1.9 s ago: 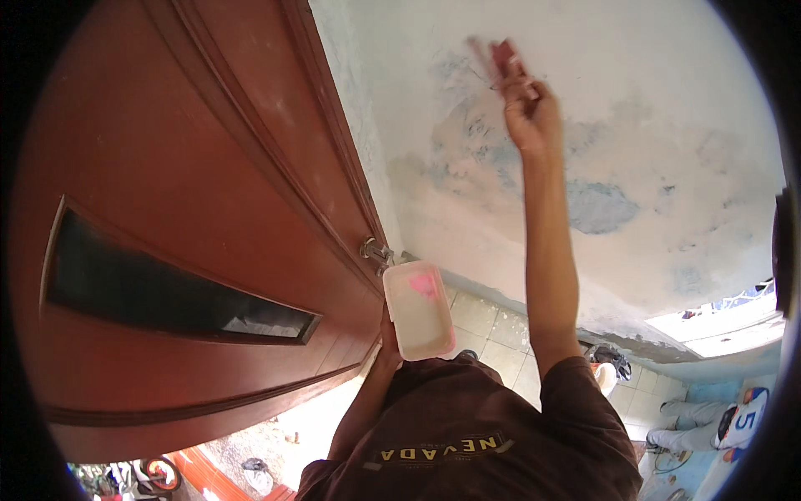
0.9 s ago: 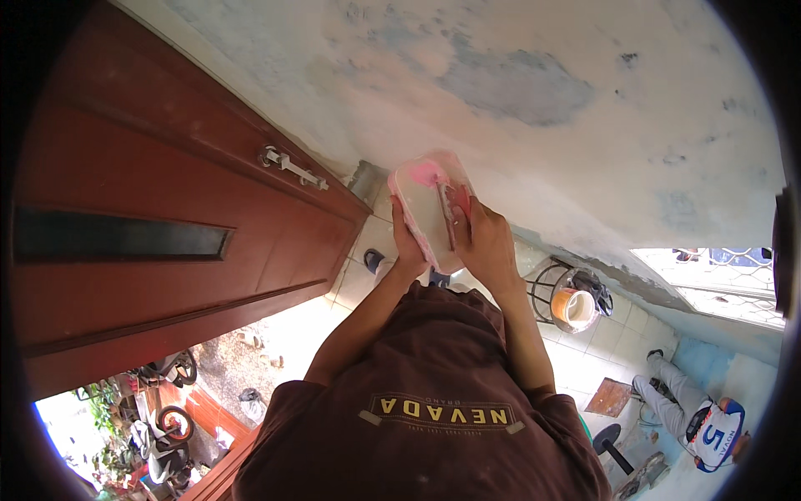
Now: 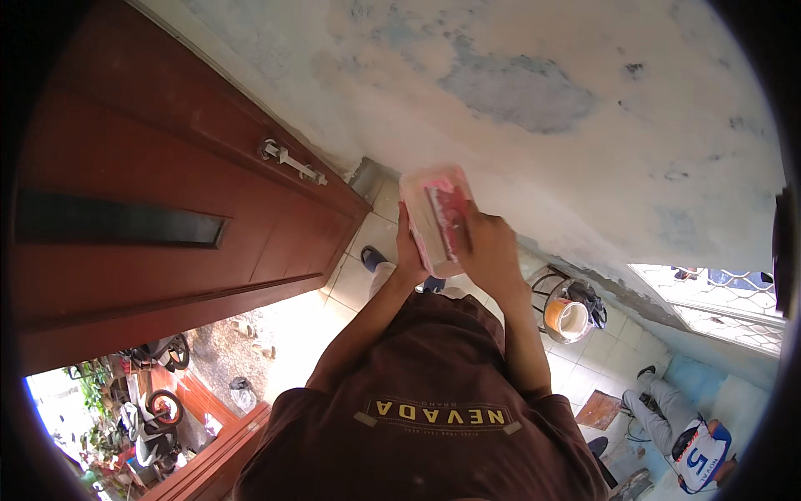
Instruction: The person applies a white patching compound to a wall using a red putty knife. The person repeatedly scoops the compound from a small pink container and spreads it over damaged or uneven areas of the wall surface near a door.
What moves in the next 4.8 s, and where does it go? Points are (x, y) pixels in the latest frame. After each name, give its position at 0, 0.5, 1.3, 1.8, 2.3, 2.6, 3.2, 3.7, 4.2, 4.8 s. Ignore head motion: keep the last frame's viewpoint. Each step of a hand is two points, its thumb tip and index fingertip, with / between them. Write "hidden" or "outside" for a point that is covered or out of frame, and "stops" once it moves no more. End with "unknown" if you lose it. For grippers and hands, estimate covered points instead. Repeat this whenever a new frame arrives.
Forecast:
red putty knife: (449, 219) (467, 221) (459, 232) (470, 238) (444, 194) (359, 117) (371, 39) (364, 10) (382, 76) (388, 63)
small pink plastic container: (439, 220) (453, 228) (444, 229) (427, 233) (381, 214) (337, 221) (331, 202) (339, 205) (345, 197) (348, 191)
left hand: (400, 205)/(439, 194) (417, 206)/(454, 200) (404, 208)/(444, 201) (402, 219)/(437, 210) (351, 211)/(379, 193) (301, 219)/(333, 198) (296, 185)/(326, 175) (307, 187)/(338, 178) (313, 177)/(341, 171) (315, 172)/(351, 168)
right hand: (456, 224)/(465, 220) (471, 236)/(479, 232) (460, 235)/(470, 234) (483, 236)/(486, 224) (464, 202)/(456, 193) (379, 116)/(363, 112) (382, 43)/(370, 25) (390, 18)/(377, 6) (390, 77)/(383, 74) (404, 58)/(394, 54)

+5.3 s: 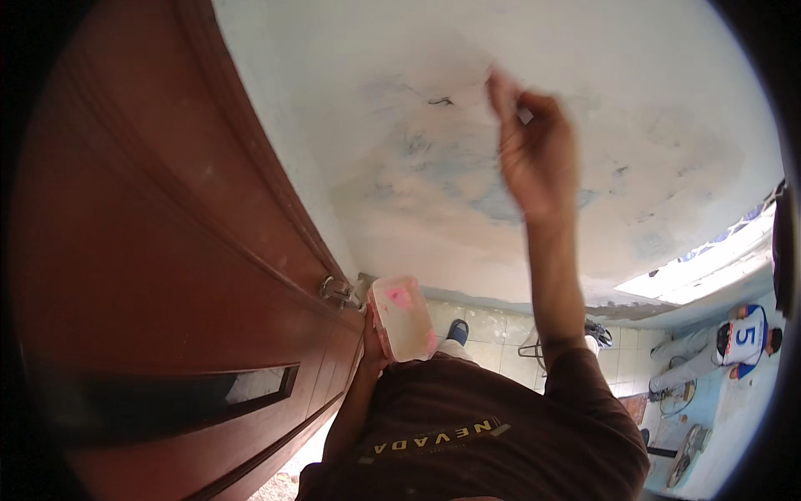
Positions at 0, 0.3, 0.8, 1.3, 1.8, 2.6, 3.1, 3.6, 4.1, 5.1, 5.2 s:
red putty knife: (504, 90) (363, 207) (457, 96) (389, 135) (393, 194) (413, 197) (360, 181) (434, 175) (405, 81) (403, 126) (405, 153)
right hand: (534, 93)/(505, 75) (377, 204)/(371, 204) (478, 123)/(459, 106) (414, 142)/(397, 126) (403, 191)/(395, 188) (431, 209)/(416, 207) (377, 182)/(362, 177) (451, 187)/(433, 168) (425, 89)/(408, 82) (434, 130)/(404, 123) (425, 153)/(398, 149)

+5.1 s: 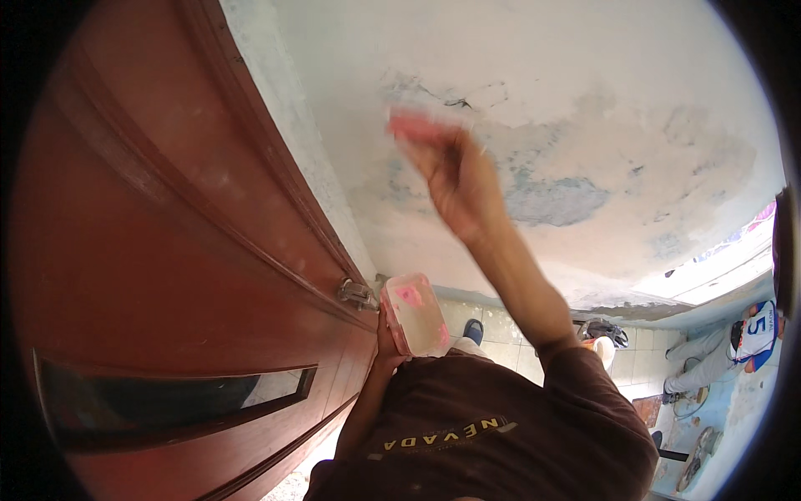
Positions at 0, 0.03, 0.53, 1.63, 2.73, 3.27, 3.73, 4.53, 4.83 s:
red putty knife: (419, 128) (421, 154) (420, 110) (404, 184) (430, 231) (433, 242) (445, 253) (494, 85) (515, 262)
small pink plastic container: (416, 316) (415, 316) (410, 320) (410, 324) (411, 324) (412, 323) (410, 320) (433, 300) (449, 302)
left hand: (383, 301)/(410, 289) (382, 302)/(408, 289) (378, 309)/(403, 298) (377, 312)/(406, 300) (379, 316)/(402, 305) (383, 314)/(407, 304) (375, 315)/(399, 302) (400, 298)/(427, 278) (425, 305)/(440, 277)
right hand: (450, 131)/(420, 125) (441, 154)/(414, 151) (448, 109)/(425, 103) (424, 194)/(412, 189) (440, 237)/(429, 231) (445, 248)/(435, 242) (452, 253)/(442, 247) (518, 106)/(504, 96) (535, 258)/(533, 262)

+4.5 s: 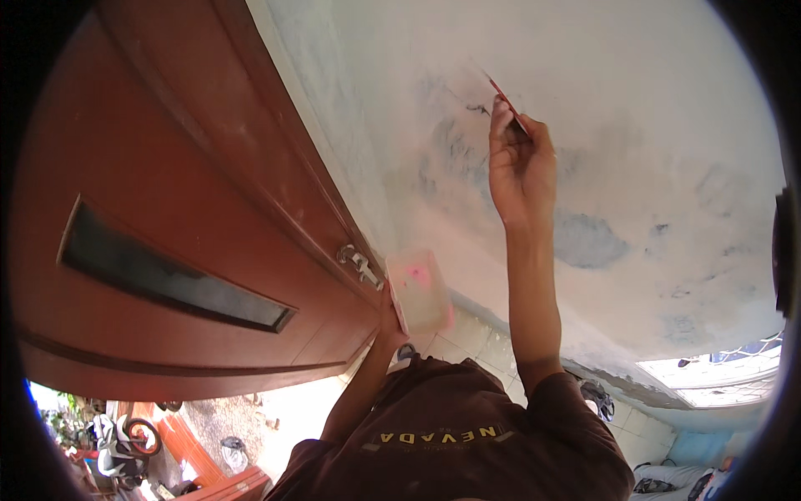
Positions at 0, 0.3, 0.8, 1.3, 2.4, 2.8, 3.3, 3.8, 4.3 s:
red putty knife: (502, 96) (486, 277) (521, 330) (522, 335) (536, 330) (536, 333) (541, 330) (529, 335) (502, 314)
small pink plastic container: (418, 292) (430, 299) (512, 324) (502, 340) (510, 343) (505, 337) (504, 337) (495, 338) (457, 324)
left hand: (387, 279)/(421, 270) (406, 292)/(431, 273) (480, 313)/(512, 305) (474, 327)/(506, 317) (483, 332)/(510, 317) (480, 332)/(503, 314) (479, 329)/(506, 312) (464, 332)/(497, 313) (425, 320)/(455, 302)
right hand: (524, 122)/(511, 109) (507, 280)/(505, 283) (526, 330)/(532, 327) (530, 337)/(534, 336) (541, 331)/(542, 324) (540, 337)/(542, 331) (542, 332)/(545, 331) (546, 328)/(540, 322) (521, 314)/(513, 306)

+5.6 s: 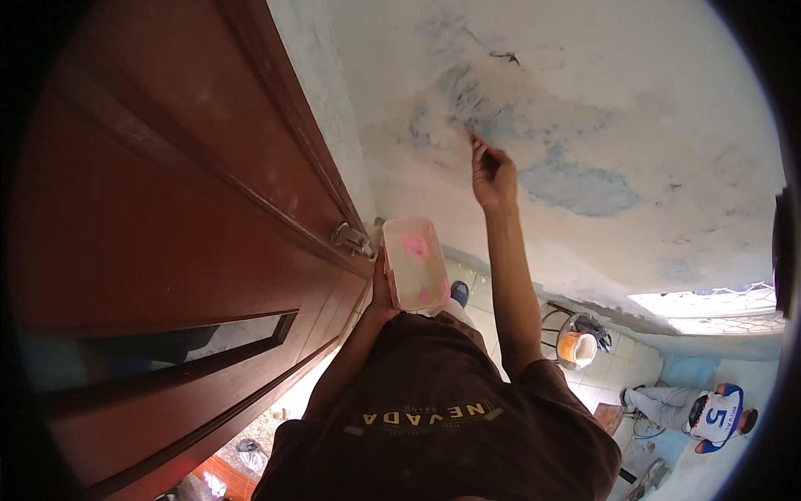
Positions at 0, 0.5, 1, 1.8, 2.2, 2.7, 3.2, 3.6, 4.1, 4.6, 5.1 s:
red putty knife: (474, 139) (478, 212) (517, 169) (490, 209) (509, 200) (521, 183) (496, 165) (512, 215) (445, 138) (531, 160) (512, 196)
right hand: (490, 150)/(481, 138) (489, 207)/(483, 206) (530, 176)/(524, 176) (507, 202)/(500, 198) (519, 203)/(511, 199) (532, 191)/(523, 182) (516, 178)/(505, 166) (528, 213)/(513, 212) (448, 144)/(432, 143) (556, 173)/(543, 166) (523, 198)/(512, 189)

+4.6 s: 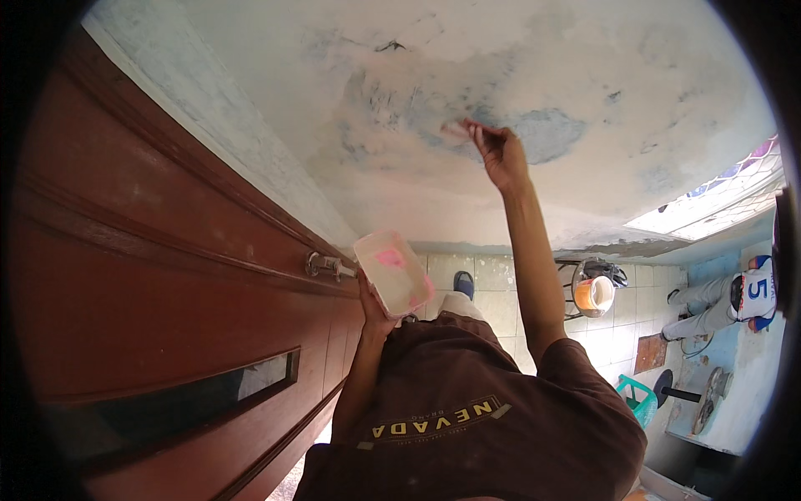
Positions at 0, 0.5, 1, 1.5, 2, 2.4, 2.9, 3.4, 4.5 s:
red putty knife: (466, 130) (465, 172) (449, 184) (487, 161) (510, 138) (429, 185) (487, 50) (403, 153) (342, 46)
small pink plastic container: (393, 273) (402, 273) (392, 280) (400, 295) (413, 276) (427, 259) (420, 266) (418, 279) (396, 283)
left hand: (358, 269)/(390, 254) (365, 268)/(398, 256) (355, 281)/(385, 264) (366, 293)/(394, 277) (381, 273)/(409, 257) (414, 270)/(419, 243) (389, 282)/(407, 249) (386, 301)/(402, 267) (359, 279)/(391, 260)
right hand: (495, 133)/(480, 131) (476, 170)/(462, 166) (465, 177)/(452, 177) (503, 168)/(492, 162) (522, 153)/(503, 136) (443, 176)/(427, 174) (513, 61)/(472, 41) (408, 150)/(391, 149) (374, 54)/(340, 51)

